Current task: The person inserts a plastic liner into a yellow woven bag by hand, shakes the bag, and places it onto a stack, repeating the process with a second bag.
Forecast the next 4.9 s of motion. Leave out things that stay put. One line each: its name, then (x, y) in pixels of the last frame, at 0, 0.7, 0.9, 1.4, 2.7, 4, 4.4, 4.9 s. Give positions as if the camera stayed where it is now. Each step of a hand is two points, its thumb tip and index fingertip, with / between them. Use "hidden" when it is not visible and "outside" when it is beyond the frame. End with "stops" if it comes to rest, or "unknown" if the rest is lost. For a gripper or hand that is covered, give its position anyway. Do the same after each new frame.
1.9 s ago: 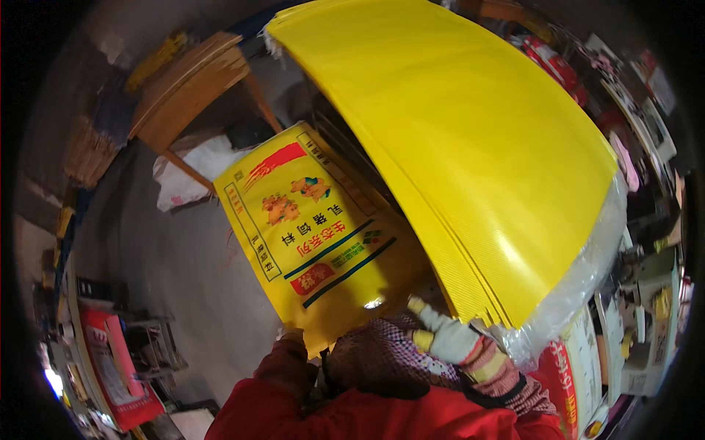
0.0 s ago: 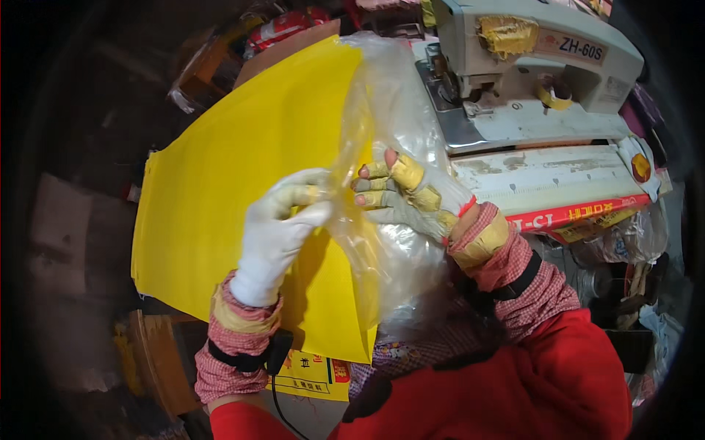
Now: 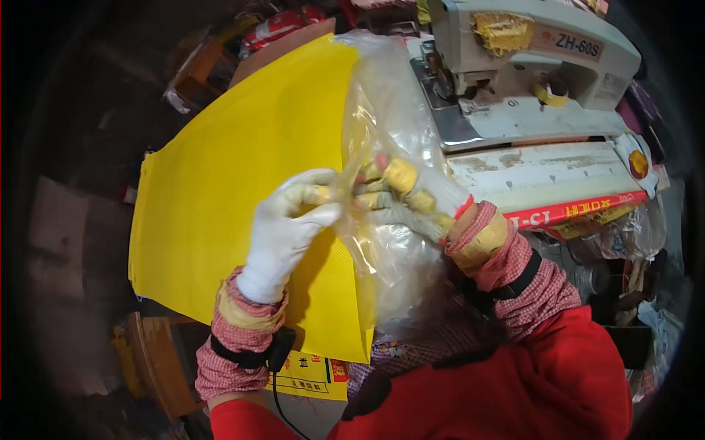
yellow printed woven bag: (249, 192) (263, 189) (259, 186) (259, 180) (271, 205) (301, 206) (305, 218) (302, 214)
clear plastic liner: (374, 187) (375, 197) (349, 201) (368, 182) (344, 186) (388, 179) (368, 165) (352, 158)
left hand: (327, 204)/(327, 188) (296, 195)/(293, 177) (253, 227)/(249, 197) (363, 334)/(365, 316) (353, 99)/(349, 101) outside outside outside
right hand: (378, 174)/(363, 182) (369, 257)/(365, 242) (336, 315)/(328, 304) (344, 104)/(355, 97) (286, 157)/(292, 122) (507, 257)/(511, 240) (480, 210)/(468, 166) (407, 207)/(401, 196)

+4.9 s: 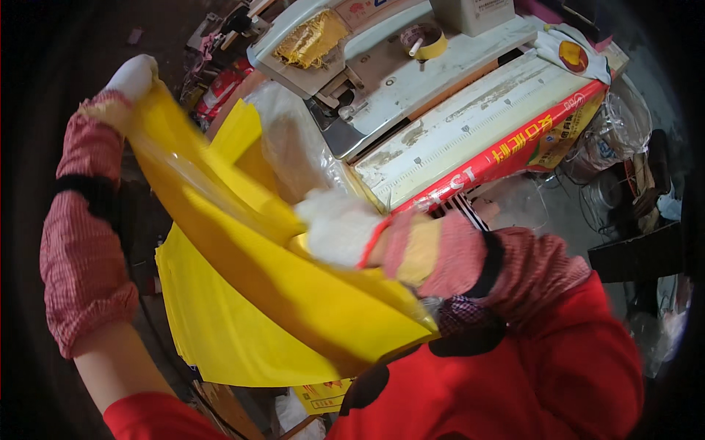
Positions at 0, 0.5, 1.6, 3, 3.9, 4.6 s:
yellow printed woven bag: (270, 258) (343, 248) (308, 225) (296, 204) (283, 159) (295, 193)
clear plastic liner: (259, 214) (375, 235) (317, 132) (345, 165) hidden hidden
left hand: (166, 71)/(163, 70) (304, 120)/(306, 117) (263, 86)/(264, 80) (392, 350)/(380, 345) (367, 276)/(358, 257) (406, 329)/(400, 321)
right hand: (305, 235)/(307, 225) (448, 262)/(441, 257) (343, 149)/(349, 146) (355, 236)/(355, 228) (350, 160)/(351, 147) (368, 176)/(361, 163)

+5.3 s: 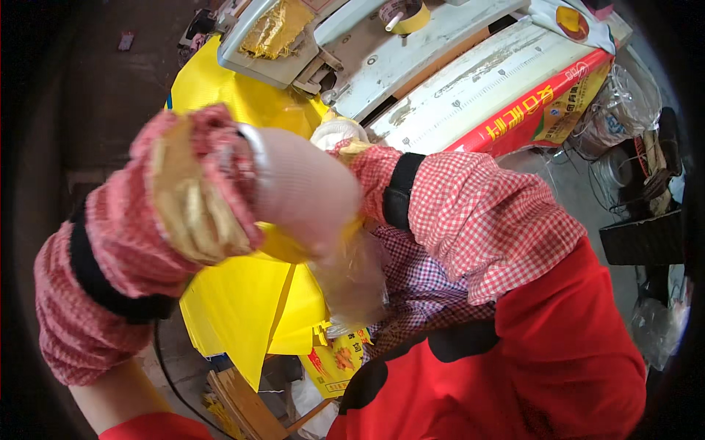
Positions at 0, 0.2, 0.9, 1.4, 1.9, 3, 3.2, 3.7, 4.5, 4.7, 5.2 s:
yellow printed woven bag: (259, 115) (242, 146) (239, 146) (269, 160) (258, 163) (189, 184) (195, 224) (248, 275) (263, 341) (264, 336) (273, 331)
clear plastic liner: hidden (269, 151) (288, 127) (281, 150) (274, 152) (195, 171) (202, 200) hidden hidden hidden hidden
left hand: (311, 255)/(288, 225) (253, 276)/(236, 257) (401, 281)/(384, 273) (305, 289)/(303, 276) (354, 292)/(353, 281) (110, 258)/(104, 246) (168, 308)/(161, 301) (248, 342)/(252, 328) (300, 432)/(300, 421) (303, 424)/(304, 412) (322, 424)/(324, 418)
right hand: (331, 153)/(324, 140) (330, 161)/(323, 149) (331, 161)/(326, 154) (353, 175)/(350, 171) (358, 159)/(357, 158) (249, 177)/(257, 174) (241, 311)/(249, 296) (298, 377)/(306, 374) (315, 187)/(317, 173) (307, 214)/(301, 194) (323, 255)/(323, 252)

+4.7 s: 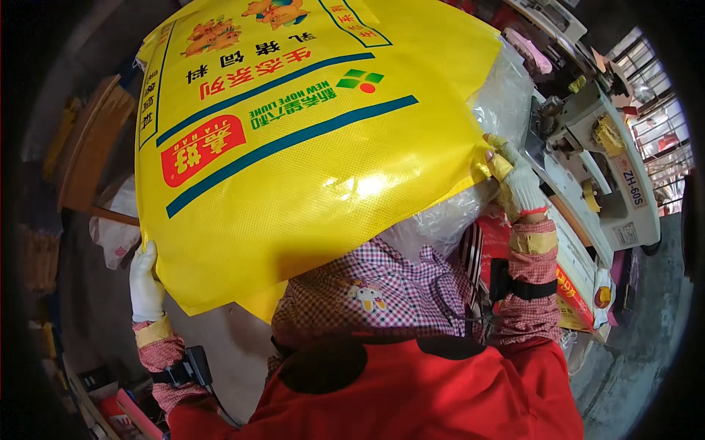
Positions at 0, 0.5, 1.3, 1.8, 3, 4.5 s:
yellow printed woven bag: (303, 121) (287, 122) (219, 226) (199, 214) (226, 210) (353, 254)
clear plastic liner: (503, 104) (503, 104) (503, 104) (503, 104) (503, 104) (474, 147)
left hand: (148, 243)/(160, 229) (148, 257)/(155, 252) (245, 339)/(246, 344) (163, 249)/(168, 247) (252, 308)/(253, 303) (457, 122)/(444, 110)
right hand: (491, 153)/(489, 136) (462, 176)/(453, 172) (355, 203)/(352, 193) (357, 202)/(354, 190) (348, 199)/(345, 184) (483, 159)/(484, 142)

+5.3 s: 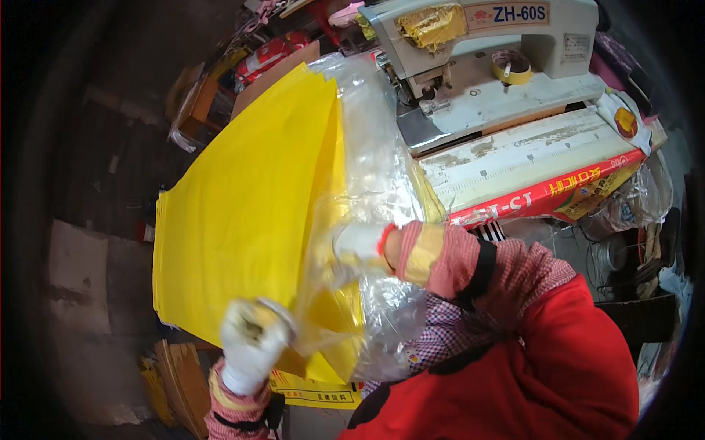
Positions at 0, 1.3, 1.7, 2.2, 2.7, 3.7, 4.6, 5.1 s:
yellow printed woven bag: (251, 209) (260, 253) (272, 241) (251, 219) (276, 228) (282, 233) (357, 255) (363, 260)
clear plastic liner: (336, 247) (321, 209) (315, 215) (312, 172) (339, 203) (332, 207) (412, 225) (411, 215)
left hand: (277, 316)/(269, 323) (338, 127)/(338, 131) (302, 67)/(298, 70) outside/(239, 3) outside/(234, 9) outside/(241, 11) (376, 96)/(377, 94) (391, 111)/(394, 105)
right hand: (321, 278)/(314, 270) (274, 192)/(288, 174) (279, 186)/(288, 178) (328, 366)/(315, 362) (424, 191)/(436, 156) (381, 232)/(383, 225) (493, 250)/(480, 240) (482, 270)/(484, 265)

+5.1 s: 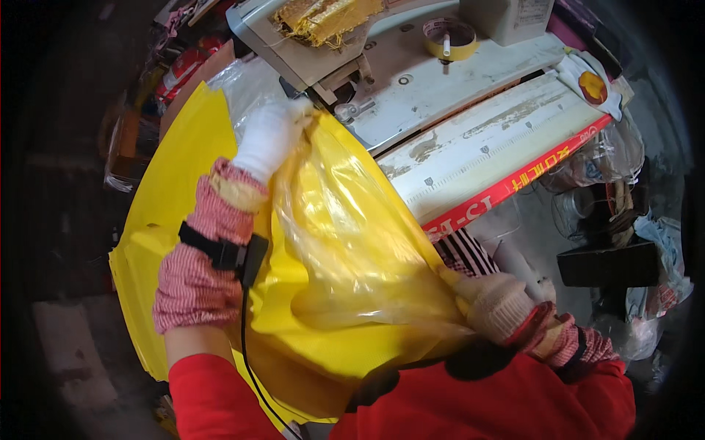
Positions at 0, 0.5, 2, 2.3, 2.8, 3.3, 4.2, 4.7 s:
yellow printed woven bag: (319, 275) (288, 234) (263, 244) (297, 274) (300, 289) (238, 193) (261, 164) (259, 216)
clear plastic liner: (352, 242) (303, 134) (281, 219) (325, 244) (397, 282) (324, 139) (295, 137) (329, 228)
left hand: (304, 121)/(307, 111) (231, 51)/(233, 37) (308, 406)/(262, 385) outside/(417, 436) (420, 415)/(423, 399) (414, 347)/(403, 324) (232, 251)/(208, 220) (419, 393)/(402, 380)
right hand: (444, 293)/(446, 280) (325, 158)/(324, 148) (334, 154)/(331, 149) (356, 242)/(343, 229) (359, 202)/(367, 163) (341, 175)/(345, 167) (318, 189)/(322, 180) (393, 310)/(390, 295)

